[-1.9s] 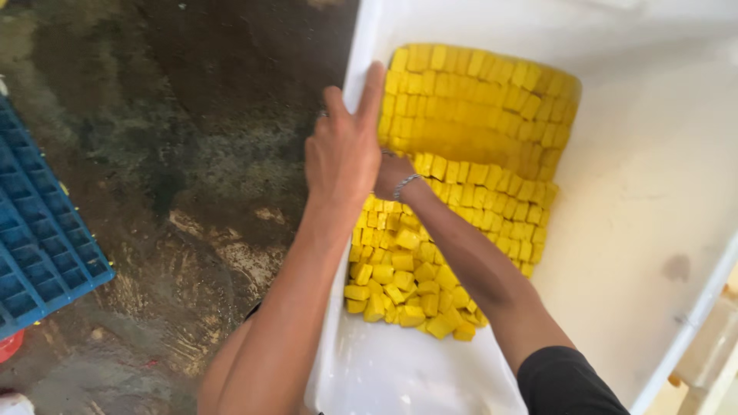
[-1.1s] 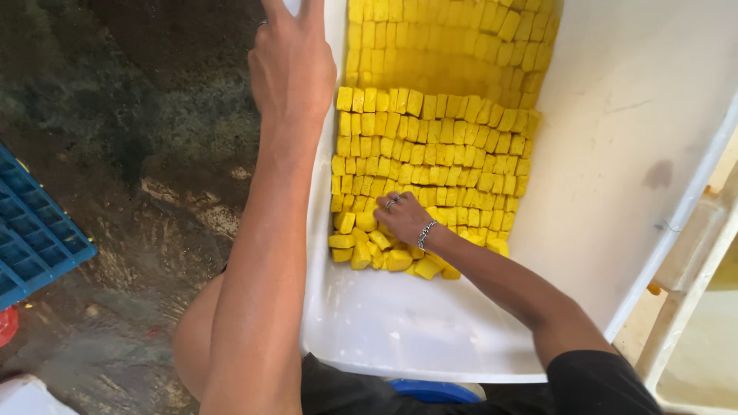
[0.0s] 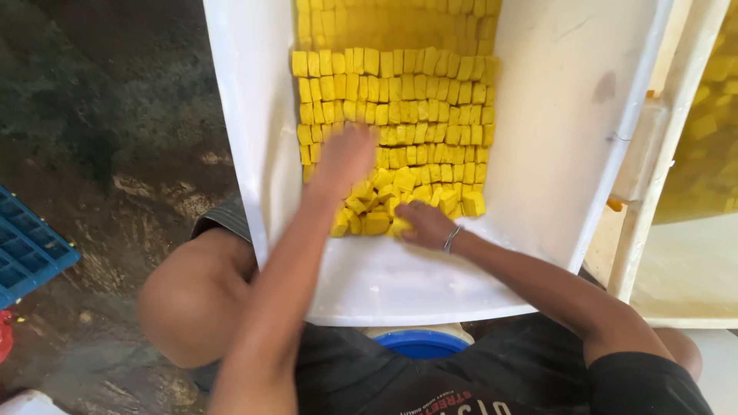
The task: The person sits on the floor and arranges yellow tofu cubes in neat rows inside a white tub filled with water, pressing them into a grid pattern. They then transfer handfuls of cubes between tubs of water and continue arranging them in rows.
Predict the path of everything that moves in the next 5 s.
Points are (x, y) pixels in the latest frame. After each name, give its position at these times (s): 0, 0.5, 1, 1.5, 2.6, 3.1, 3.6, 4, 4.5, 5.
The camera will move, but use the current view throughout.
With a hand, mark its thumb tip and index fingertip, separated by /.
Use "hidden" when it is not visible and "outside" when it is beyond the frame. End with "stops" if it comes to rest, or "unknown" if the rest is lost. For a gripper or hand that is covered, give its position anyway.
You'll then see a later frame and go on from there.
handful of yellow tofu cubes: hidden (394, 218) (411, 175) (404, 148) (452, 34) (459, 40) (472, 37) (484, 33) stops
handful of yellow tofu cubes: hidden hidden (352, 199) (383, 171) (438, 25) (446, 38) (435, 22) (445, 29) stops
left hand: (357, 141)/(357, 135) (370, 224)/(368, 209) (345, 214)/(343, 202) (375, 151)/(387, 154) (432, 32)/(432, 11) (449, 50)/(450, 27) (438, 36)/(435, 2) (327, 180)/(319, 172) (323, 203)/(321, 196) (349, 176)/(329, 158)
right hand: (404, 232)/(397, 213) (400, 231)/(390, 209) (402, 186)/(410, 157) (392, 167)/(407, 135) (464, 69)/(439, 48) (470, 47)/(460, 44) (468, 2)/outside (429, 201)/(423, 187) (437, 191)/(436, 168) (396, 188)/(407, 173)

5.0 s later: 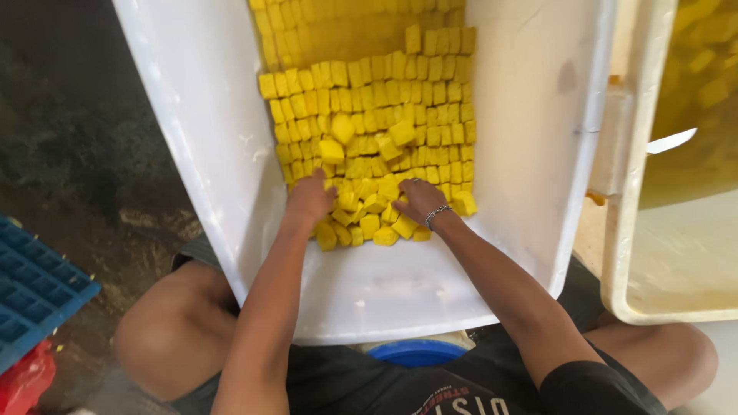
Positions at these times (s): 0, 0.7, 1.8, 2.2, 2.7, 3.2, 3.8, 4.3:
yellow tofu cube: (341, 128) (341, 128) (341, 128) (341, 128) (308, 91) hidden hidden hidden
handful of yellow tofu cubes: (395, 138) (395, 138) (397, 145) (419, 137) (326, 94) (381, 33) (384, 50) (384, 69)
handful of yellow tofu cubes: (331, 151) (331, 151) (346, 162) (332, 152) (303, 140) (332, 16) (369, 48) hidden
left hand: (342, 193)/(322, 177) (331, 208)/(321, 178) (354, 175)/(347, 154) (339, 151)/(328, 142) (307, 141)/(295, 133) (340, 24)/(322, 0) (374, 60)/(371, 46) (372, 77)/(374, 65)
right hand: (391, 201)/(401, 184) (435, 166)/(433, 150) (384, 155)/(397, 132) (401, 146)/(421, 123) (321, 118)/(310, 83) (390, 53)/(369, 27) (376, 62)/(372, 32) (397, 71)/(389, 64)

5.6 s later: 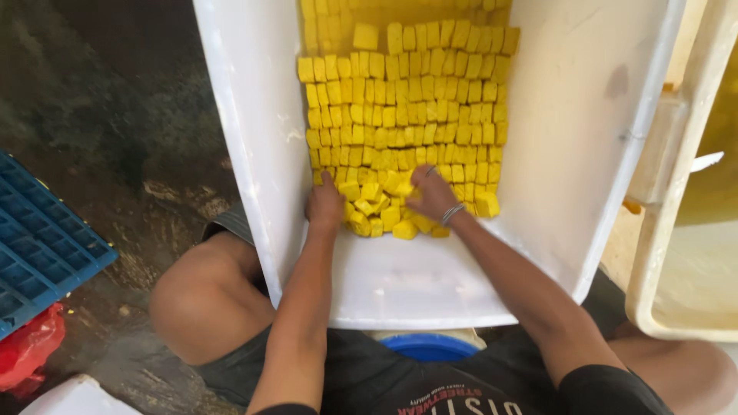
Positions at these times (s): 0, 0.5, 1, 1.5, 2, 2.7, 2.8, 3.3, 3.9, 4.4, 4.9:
handful of yellow tofu cubes: (406, 187) (406, 182) (426, 219) (422, 219) (419, 216) (381, 8) outside (346, 29) (345, 53) (364, 43) (364, 43)
handful of yellow tofu cubes: hidden hidden hidden hidden hidden hidden hidden hidden (373, 183) (367, 130) (400, 144)
left hand: (341, 193)/(326, 175) (337, 203)/(332, 196) (355, 211)/(348, 199) (358, 213)/(347, 196) (351, 213)/(354, 191) (360, 223)/(361, 198) (364, 229)/(363, 202) (368, 235)/(360, 206) (375, 193)/(369, 172) (353, 127)/(365, 118) (388, 131)/(396, 130)
right hand: (405, 195)/(414, 181) (401, 195)/(402, 175) (423, 223)/(430, 201) (420, 230)/(428, 205) (419, 233)/(422, 207) (375, 32)/outside (346, 23)/outside (364, 48)/(347, 21) (372, 73)/(346, 53) (389, 103)/(363, 75) (417, 155)/(418, 133)

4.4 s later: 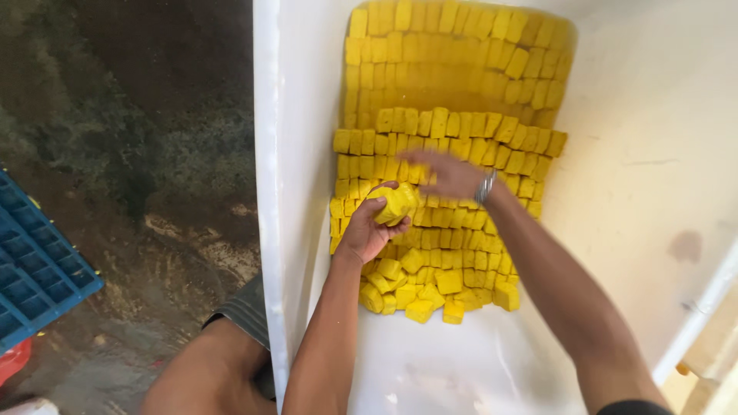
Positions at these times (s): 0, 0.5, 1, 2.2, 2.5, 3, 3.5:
handful of yellow tofu cubes: (394, 203) (424, 216) (433, 196) (493, 229) (503, 233) (468, 227) (465, 179)
left hand: (381, 201)/(393, 189) (415, 205)/(422, 201) (413, 183)/(434, 180) (459, 251)/(457, 247) (454, 284)/(453, 275) (437, 221)/(448, 210) (417, 167)/(390, 114)
right hand: (421, 181)/(398, 147) (440, 230)/(443, 206) (430, 210)/(446, 192) (477, 234)/(505, 212) (494, 233)/(514, 216) (459, 240)/(490, 218) (445, 193)/(484, 159)

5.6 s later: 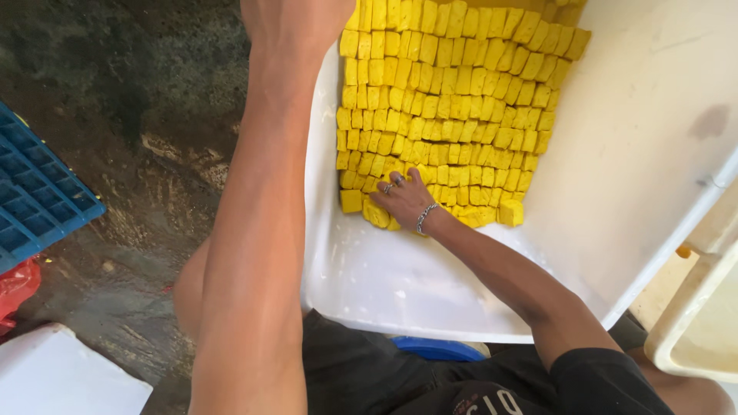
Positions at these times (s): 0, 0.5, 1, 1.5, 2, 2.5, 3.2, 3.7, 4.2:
handful of yellow tofu cubes: (382, 190) (402, 160) (386, 166) (358, 195) (384, 155) (386, 176) outside (529, 7) hidden
right hand: (392, 205)/(372, 192) (404, 163)/(412, 143) (394, 171)/(387, 164) (373, 195)/(351, 196) (373, 178)/(373, 143) (395, 199)/(374, 166) (553, 11)/outside (523, 25)/(522, 9) (515, 15)/(526, 17)

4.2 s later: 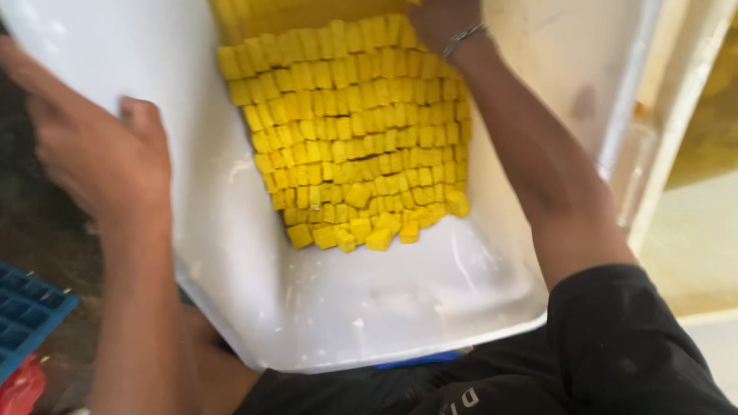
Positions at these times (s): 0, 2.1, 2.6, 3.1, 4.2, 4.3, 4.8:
handful of yellow tofu cubes: hidden (384, 232) (405, 231) (382, 225) (354, 194) (354, 182) (295, 124)
right hand: (403, 8)/(417, 5) (399, 221)/(390, 210) (407, 236)/(404, 222) (380, 238)/(372, 216) (352, 202)/(343, 181) (350, 193)/(345, 168) (300, 138)/(277, 110)

